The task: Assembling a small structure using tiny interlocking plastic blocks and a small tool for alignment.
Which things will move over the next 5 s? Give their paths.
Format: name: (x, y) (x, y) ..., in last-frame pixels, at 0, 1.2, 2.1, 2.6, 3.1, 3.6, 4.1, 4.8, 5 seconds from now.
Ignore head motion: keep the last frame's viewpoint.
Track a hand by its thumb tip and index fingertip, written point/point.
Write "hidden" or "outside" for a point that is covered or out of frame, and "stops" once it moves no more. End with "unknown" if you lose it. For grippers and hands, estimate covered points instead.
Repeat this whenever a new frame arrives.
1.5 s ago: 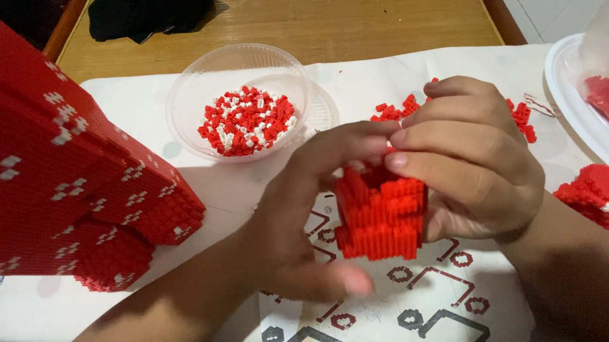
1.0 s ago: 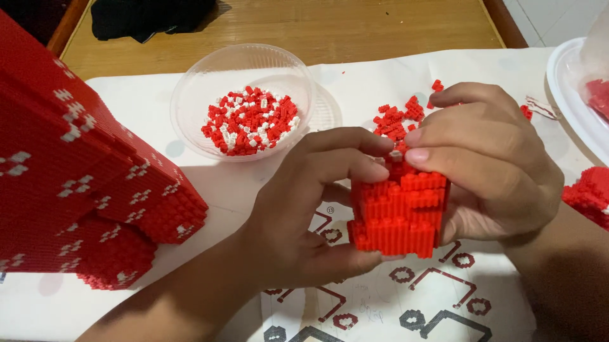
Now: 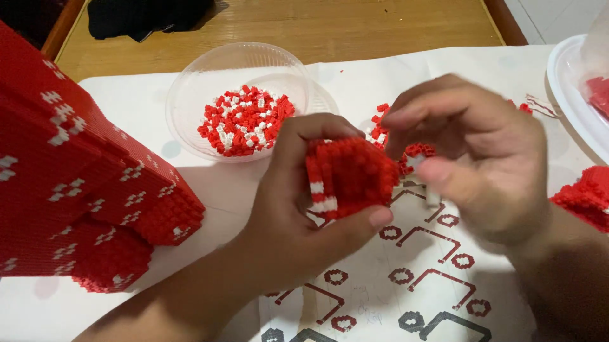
small hollow red block assembly with white studs: (350, 178) (348, 199) (370, 257) (380, 256) (371, 225) (348, 171) (354, 173) stops
left hand: (384, 215)/(351, 139) (322, 197)/(336, 171) (363, 311)/(362, 274) (363, 312)/(370, 268) (370, 264)/(362, 227) (382, 204)/(351, 132) (371, 188)/(360, 143) (361, 185)/(351, 150) (363, 187)/(351, 150)
right hand: (416, 163)/(398, 118) (390, 220)/(375, 157) (403, 298)/(402, 227) (390, 285)/(411, 248) (405, 251)/(403, 211) (373, 154)/(384, 136) (374, 157)/(377, 146) (374, 161)/(377, 143) (372, 166)/(370, 147)

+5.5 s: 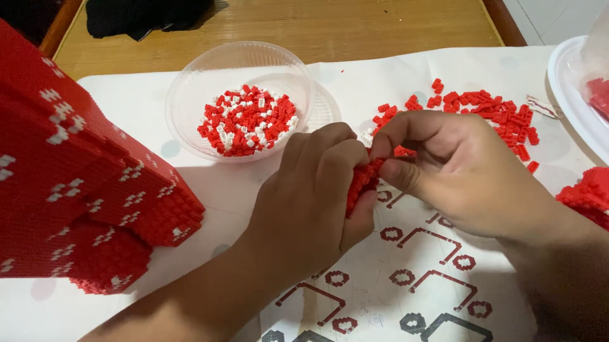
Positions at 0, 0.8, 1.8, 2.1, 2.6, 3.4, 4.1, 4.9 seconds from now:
small hollow red block assembly with white studs: (362, 181) (364, 181) (360, 182) (359, 191) (374, 193) (390, 205) (370, 234) (378, 234)
left hand: (369, 192)/(360, 157) (370, 195)/(356, 162) (352, 191)/(344, 160) (356, 205)/(351, 155) (378, 230)/(370, 182) (404, 270)/(380, 146) (407, 299)/(368, 178) (401, 317)/(374, 143)
right hand: (378, 166)/(373, 162) (384, 167)/(370, 164) (392, 158)/(387, 148) (388, 176)/(374, 131) (402, 200)/(389, 156) (442, 236)/(413, 177) (419, 272)/(393, 216) (419, 285)/(419, 187)

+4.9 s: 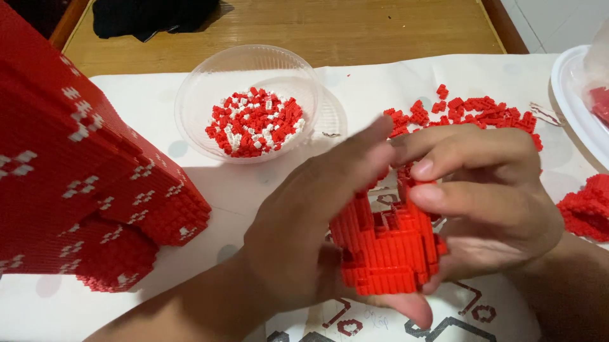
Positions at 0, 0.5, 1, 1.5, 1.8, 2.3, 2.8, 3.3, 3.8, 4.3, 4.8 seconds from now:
small hollow red block assembly with white studs: (385, 237) (373, 210) (372, 242) (374, 246) (372, 235) (379, 177) (363, 196) (373, 173) (385, 205) (397, 219) (398, 224)
left hand: (407, 320)/(383, 148) (375, 283)/(368, 136) (368, 318)/(378, 181) (378, 318)/(379, 187) (378, 314)/(372, 169) (348, 169)/(367, 137) (341, 142)/(376, 174) (379, 197)/(386, 139) (398, 273)/(389, 127) (404, 287)/(414, 162) (404, 296)/(416, 167)
right hand: (424, 288)/(426, 191) (410, 255)/(404, 183) (418, 290)/(402, 223) (418, 283)/(392, 233) (420, 274)/(393, 209) (435, 162)/(394, 170) (428, 211)/(414, 145) (372, 210)/(406, 126) (417, 249)/(429, 165) (422, 280)/(434, 186) (420, 288)/(421, 193)

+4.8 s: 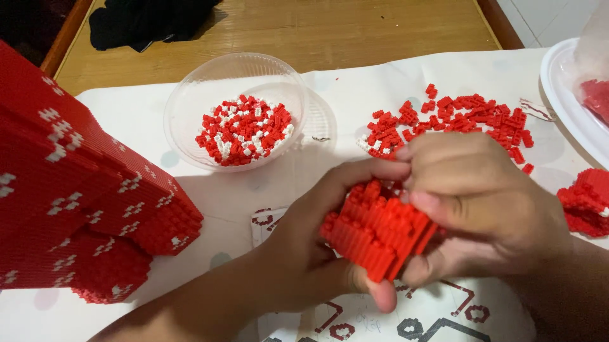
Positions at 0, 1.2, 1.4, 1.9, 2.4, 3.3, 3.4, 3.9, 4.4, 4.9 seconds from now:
small hollow red block assembly with white studs: (379, 228) (389, 196) (381, 206) (362, 197) (365, 210) (382, 198) (382, 198) (383, 184) (389, 199) (375, 183)
left hand: (382, 301)/(395, 170) (361, 237)/(366, 160) (366, 238)/(363, 167) (373, 242)/(358, 156) (377, 257)/(367, 170) (384, 259)/(354, 138) (372, 250)/(357, 155) (376, 261)/(335, 130) (377, 248)/(356, 154) (374, 262)/(351, 114)
right hand: (404, 290)/(398, 196) (425, 225)/(428, 145) (421, 240)/(412, 159) (403, 231)/(391, 150) (395, 249)/(390, 164) (425, 212)/(414, 147) (426, 199)/(408, 149) (409, 215)/(400, 125) (402, 225)/(399, 149) (402, 204)/(397, 156)

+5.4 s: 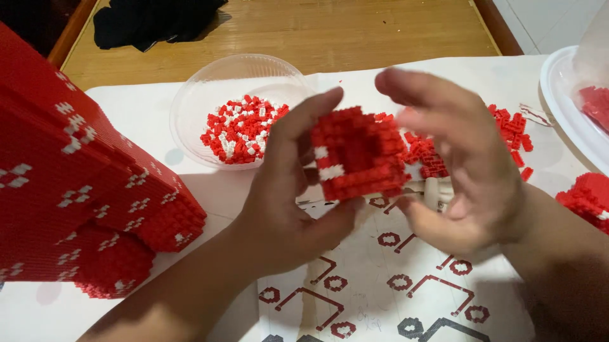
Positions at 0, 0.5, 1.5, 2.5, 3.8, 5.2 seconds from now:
small hollow red block assembly with white studs: (358, 155) (380, 189) (369, 234) (354, 234) stops
small white plastic hammer tool: (436, 193) (436, 193) (436, 193) (551, 252) (455, 263) (490, 306)
left hand: (361, 204)/(334, 101) (355, 209)/(388, 159) (374, 209)/(390, 211) (356, 293)/(384, 232) (357, 281)/(386, 228) (352, 283)/(385, 230)
right hand: (414, 187)/(405, 116) (465, 128)/(392, 161) (452, 118)/(463, 149) (551, 268)/(533, 233) (475, 290)/(457, 259) (498, 297)/(489, 315)

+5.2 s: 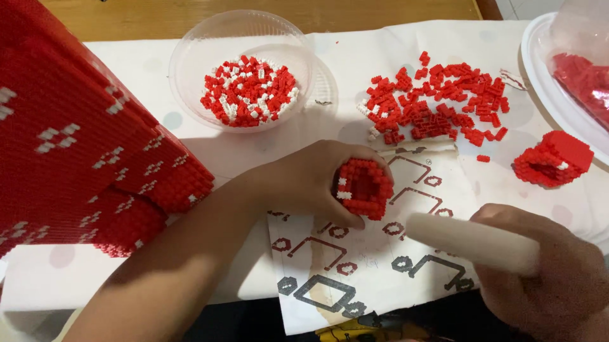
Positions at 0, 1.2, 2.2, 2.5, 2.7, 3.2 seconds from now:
small hollow red block assembly with white studs: (363, 188) (363, 184) (364, 181) (373, 166) (359, 170) (397, 190)
small white plastic hammer tool: (471, 242) (427, 218) (428, 203) (473, 154) (458, 155) (457, 155)
left hand: (360, 231)/(387, 186) (358, 224)/(387, 184) (368, 222)/(392, 180) (369, 162)/(398, 145) (354, 134)/(396, 137) (387, 168)/(401, 147)
right hand: (477, 236)/(467, 251) (447, 235)/(435, 220) (450, 225)/(446, 208) (483, 172)/(476, 173) (463, 176)/(470, 166) (440, 243)/(446, 195)

